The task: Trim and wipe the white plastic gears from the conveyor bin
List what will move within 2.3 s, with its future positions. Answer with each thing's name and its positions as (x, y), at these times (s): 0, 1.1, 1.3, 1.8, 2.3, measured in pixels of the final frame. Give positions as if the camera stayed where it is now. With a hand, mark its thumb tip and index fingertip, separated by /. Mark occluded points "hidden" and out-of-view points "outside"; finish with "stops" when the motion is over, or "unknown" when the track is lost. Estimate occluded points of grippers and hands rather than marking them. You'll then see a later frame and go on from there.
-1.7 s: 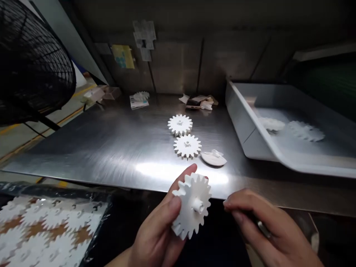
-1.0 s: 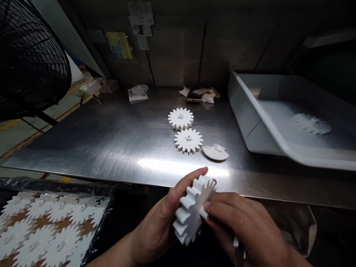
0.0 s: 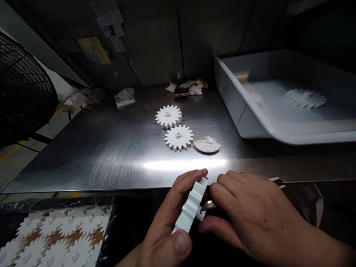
white plastic gear: (191, 208) (186, 198) (185, 199) (189, 208) (188, 208)
metal trimming knife: (239, 194) (226, 206) (236, 206) (258, 206) (258, 207)
left hand: (192, 232)/(202, 175) (160, 189)/(186, 164) (158, 184)/(192, 162) (154, 198)/(200, 164) (155, 182)/(199, 160)
right hand: (203, 220)/(216, 208) (229, 210)/(227, 218) (228, 203)/(241, 217) (241, 202)/(229, 202) (241, 202)/(225, 202)

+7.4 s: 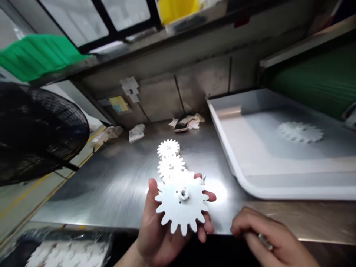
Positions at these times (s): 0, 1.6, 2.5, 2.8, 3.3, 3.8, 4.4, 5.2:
white plastic gear: (182, 202) (167, 266) outside outside (175, 266) (177, 263) (179, 259) (180, 255)
metal trimming knife: (265, 241) outside (232, 247) (233, 248) (233, 246) (232, 252) (233, 246) (232, 242)
left hand: (154, 176)/(200, 176) outside/(155, 217) outside/(179, 218) outside/(180, 222) outside/(181, 220) unknown
right hand: (241, 233)/(234, 240) outside/(179, 259) outside/(206, 263) outside/(206, 261) outside/(207, 257) outside/(210, 265) (189, 257)/(210, 253) (189, 256)/(208, 247)

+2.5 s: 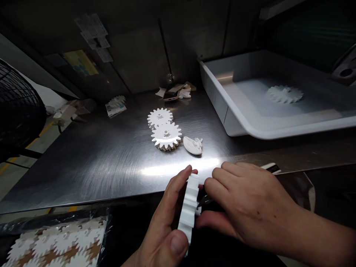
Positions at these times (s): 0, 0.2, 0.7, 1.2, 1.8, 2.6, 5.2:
white plastic gear: (189, 210) (190, 209) (192, 206) (193, 203) (195, 200) (194, 198) (182, 182)
right hand: (195, 223)/(215, 202) (195, 218)/(214, 201) (196, 212)/(214, 198) (201, 211)/(217, 204) (201, 199)/(216, 194) (201, 199)/(214, 191) unknown

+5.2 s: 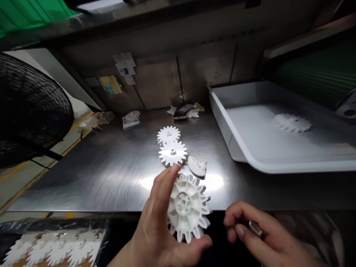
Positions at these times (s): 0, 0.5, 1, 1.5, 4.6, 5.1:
white plastic gear: (186, 206) (193, 214) (203, 210) (202, 210) hidden hidden
white plastic gear: (292, 123) (292, 123) (292, 123) (292, 123) (332, 105) (320, 112)
left hand: (206, 242)/(174, 171) (212, 251)/(176, 184) outside/(176, 178) (208, 261)/(161, 174) (297, 122)/(297, 117) (279, 129)/(286, 114)

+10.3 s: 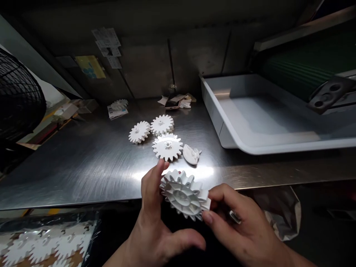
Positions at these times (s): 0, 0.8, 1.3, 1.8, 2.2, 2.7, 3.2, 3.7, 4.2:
white plastic gear: (184, 195) (187, 205) (188, 206) (187, 199) (188, 193) (181, 193) (171, 194) (177, 200) (182, 203)
metal trimming knife: (235, 217) (217, 211) (216, 212) (233, 210) (228, 207) (241, 203) (244, 207) (243, 209) (214, 202)
left hand: (201, 243)/(160, 163) (190, 228)/(185, 167) (190, 232)/(191, 169) (191, 222)/(185, 164) (188, 207)/(182, 162) (186, 210)/(173, 158) (160, 194)/(176, 164) (152, 180)/(194, 178) (170, 194)/(189, 174)
right hand: (206, 212)/(206, 211) (207, 219)/(215, 218) (207, 222)/(219, 223) (214, 217)/(219, 214) (214, 201)/(213, 208) (219, 193)/(221, 206) (225, 199)/(220, 206) (221, 199)/(215, 202) (202, 216)/(205, 196)

